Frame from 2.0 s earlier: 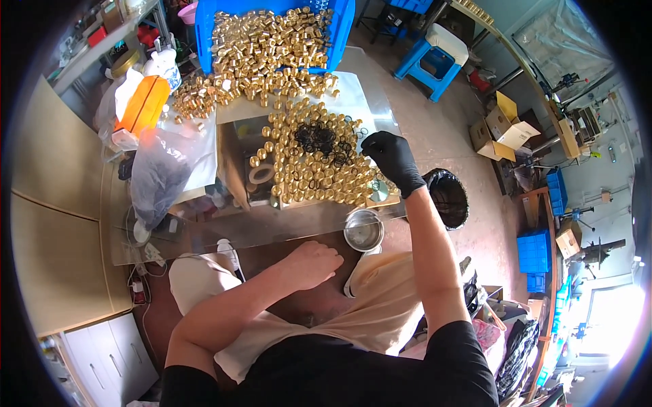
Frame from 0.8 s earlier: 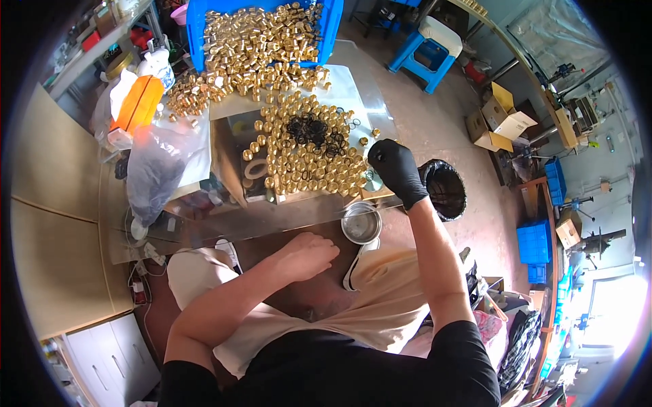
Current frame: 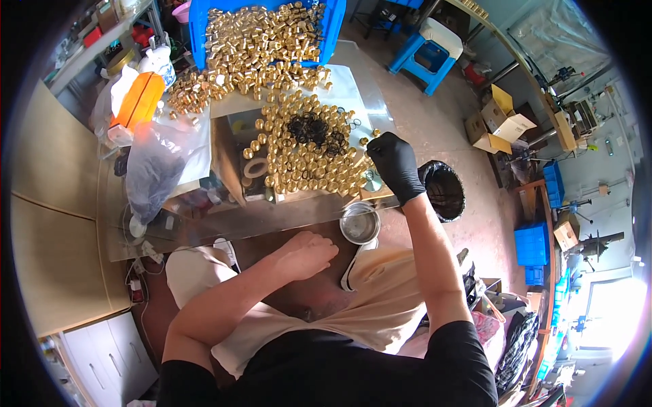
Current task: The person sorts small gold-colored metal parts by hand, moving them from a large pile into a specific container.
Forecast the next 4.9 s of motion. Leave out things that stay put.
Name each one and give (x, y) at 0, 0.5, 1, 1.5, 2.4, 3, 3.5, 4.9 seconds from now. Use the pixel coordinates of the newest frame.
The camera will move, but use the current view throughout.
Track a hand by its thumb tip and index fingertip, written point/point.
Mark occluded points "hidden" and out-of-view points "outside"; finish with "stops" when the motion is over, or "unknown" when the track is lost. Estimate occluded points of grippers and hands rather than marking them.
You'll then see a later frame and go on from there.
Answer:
small gold cap: (369, 151) (394, 146) stops
right hand: (371, 152)/(373, 148) (385, 152)/(389, 144) (374, 169)/(375, 164) (365, 159)/(367, 157) (365, 155)/(366, 147) (373, 159)/(376, 155) (370, 161)/(373, 156) (351, 158)/(355, 154)

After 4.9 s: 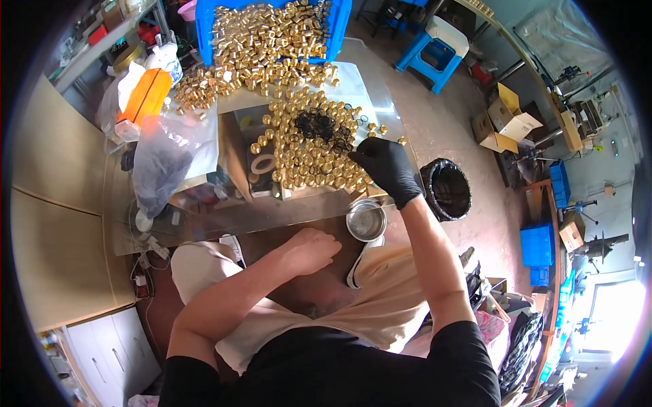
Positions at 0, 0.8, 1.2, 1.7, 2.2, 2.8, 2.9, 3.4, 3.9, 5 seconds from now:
small gold cap: (351, 155) (368, 149) (372, 136) (378, 133) (384, 129) (384, 129) (384, 129) (384, 129) (384, 129) hidden
right hand: (359, 154)/(363, 150) (369, 152)/(370, 145) (365, 143)/(372, 139) (367, 144)/(368, 145) (371, 154)/(374, 152) (370, 159)/(377, 150) (371, 153)/(377, 146) (368, 147)/(370, 141) (362, 154)/(368, 148) (357, 138)/(358, 138)

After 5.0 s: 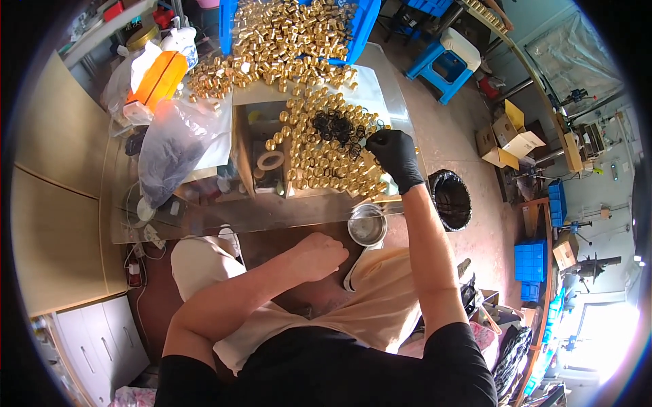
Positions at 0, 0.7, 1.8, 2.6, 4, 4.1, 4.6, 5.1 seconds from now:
handful of gold caps: hidden hidden hidden (401, 143) (399, 144) (393, 147) (416, 141) hidden
right hand: (369, 144)/(370, 143) (380, 148)/(381, 142) (377, 140)/(380, 136) (417, 126)/(416, 126) (404, 147)/(408, 133) (388, 149)/(392, 137) (413, 132)/(418, 126) (430, 154)/(434, 145)

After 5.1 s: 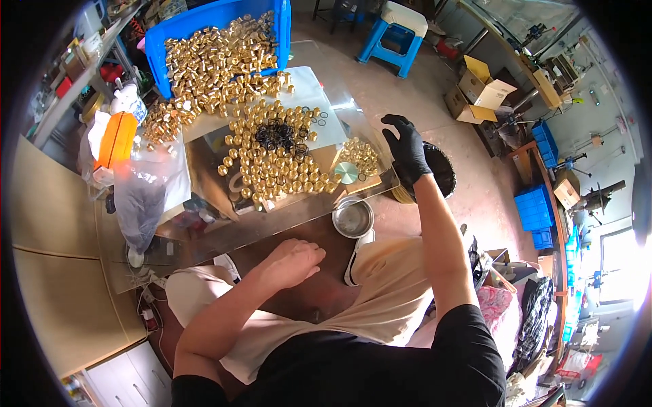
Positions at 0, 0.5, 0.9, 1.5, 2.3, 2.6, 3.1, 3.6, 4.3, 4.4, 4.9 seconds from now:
heap of black O-rings: (278, 137) (278, 137) (278, 137) (277, 144) (285, 153) stops
left hand: (316, 269)/(313, 261) (323, 237)/(319, 233) (262, 135)/(250, 111) (287, 138)/(283, 101) (300, 186)/(294, 146) (316, 232)/(307, 202) (314, 233)/(302, 209) (311, 234)/(297, 215) stops
right hand: (383, 131)/(385, 120) (324, 193)/(323, 135) (319, 140)/(325, 104) (298, 118)/(293, 97) (344, 132)/(345, 129) (347, 135)/(348, 132) (349, 136)/(348, 131) (345, 134)/(346, 128) (349, 133)/(351, 131) (350, 142)/(352, 139) (353, 143)/(354, 139)

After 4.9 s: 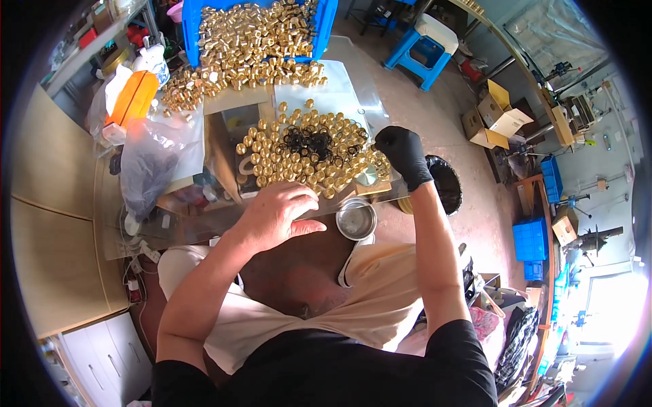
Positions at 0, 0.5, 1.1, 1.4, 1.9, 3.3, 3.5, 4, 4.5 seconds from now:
left hand: (323, 229)/(313, 210) (322, 232)/(313, 214) (320, 229)/(307, 215) (320, 230)/(307, 217) (322, 231)/(308, 217) (316, 224)/(297, 219) stops
right hand: (377, 146)/(378, 142) (381, 145)/(385, 140) (367, 133)/(370, 132) (367, 139)/(371, 136) (376, 139)/(378, 137) (369, 131)/(371, 127) (371, 134)/(374, 128) (362, 127)/(362, 124) (358, 124)/(362, 122)

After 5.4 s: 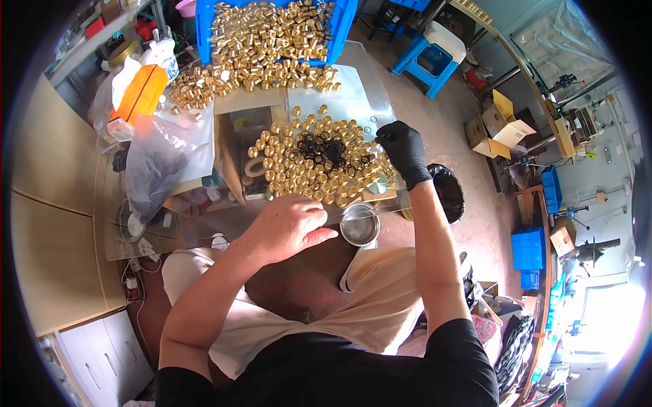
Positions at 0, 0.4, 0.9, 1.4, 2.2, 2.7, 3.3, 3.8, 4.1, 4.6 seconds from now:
right hand: (378, 139)/(381, 134) (379, 142)/(383, 139) (372, 129)/(373, 127) (371, 141)/(372, 138) (371, 139)/(374, 139) (379, 116)/(381, 117) (361, 127)/(364, 125) (372, 125)/(375, 124) (382, 126)/(386, 125) (388, 127)/(391, 121)

